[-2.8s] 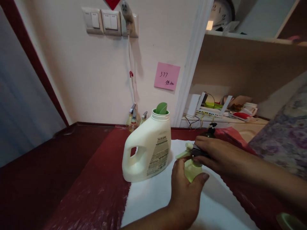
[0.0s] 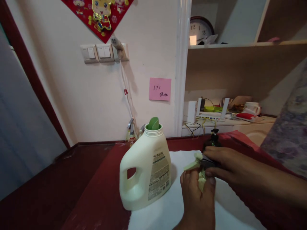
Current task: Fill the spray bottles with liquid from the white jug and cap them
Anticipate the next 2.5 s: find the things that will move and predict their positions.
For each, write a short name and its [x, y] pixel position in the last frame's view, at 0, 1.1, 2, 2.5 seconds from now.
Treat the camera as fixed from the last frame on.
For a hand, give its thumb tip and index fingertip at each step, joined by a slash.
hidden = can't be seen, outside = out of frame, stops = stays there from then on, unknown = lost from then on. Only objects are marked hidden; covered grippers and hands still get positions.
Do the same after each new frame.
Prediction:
yellow-green spray bottle: [201, 181] [200, 178] [198, 184] [205, 188]
grey and green spray head: [203, 161] [203, 159] [196, 161] [205, 165]
left hand: [211, 177]/[206, 165] [210, 180]/[205, 166] [198, 172]/[192, 165] [204, 179]/[198, 167]

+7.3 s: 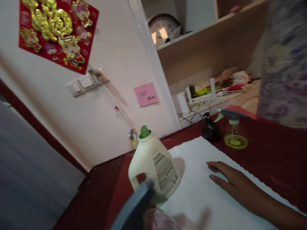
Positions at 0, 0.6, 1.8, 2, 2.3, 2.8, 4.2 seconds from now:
pink spray bottle: [161, 222] [207, 180] [203, 174] hidden hidden hidden [206, 168]
grey and green spray head with tube: [137, 206] [191, 148] [228, 156] [239, 159] [297, 185] [275, 183] [264, 182]
left hand: [136, 188]/[139, 181] [220, 193]/[195, 161] unknown
right hand: [210, 173]/[205, 166] [219, 209]/[198, 161] [208, 196]/[199, 158] unknown

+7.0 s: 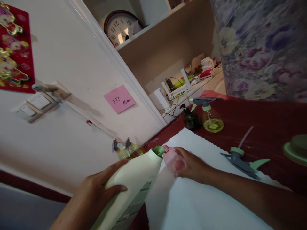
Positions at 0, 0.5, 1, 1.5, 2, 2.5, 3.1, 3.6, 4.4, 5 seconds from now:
white detergent jug: [130, 190] [126, 191] [123, 191] [121, 191] [119, 193] [118, 192] [117, 192] stops
left hand: [126, 183]/[126, 162] [124, 180]/[126, 159] [124, 176]/[127, 156] [122, 175]/[125, 155] [122, 175]/[124, 155] [122, 174]/[124, 154] [122, 172]/[125, 153] [122, 172]/[124, 154] [123, 170]/[124, 152] [124, 168]/[124, 151]

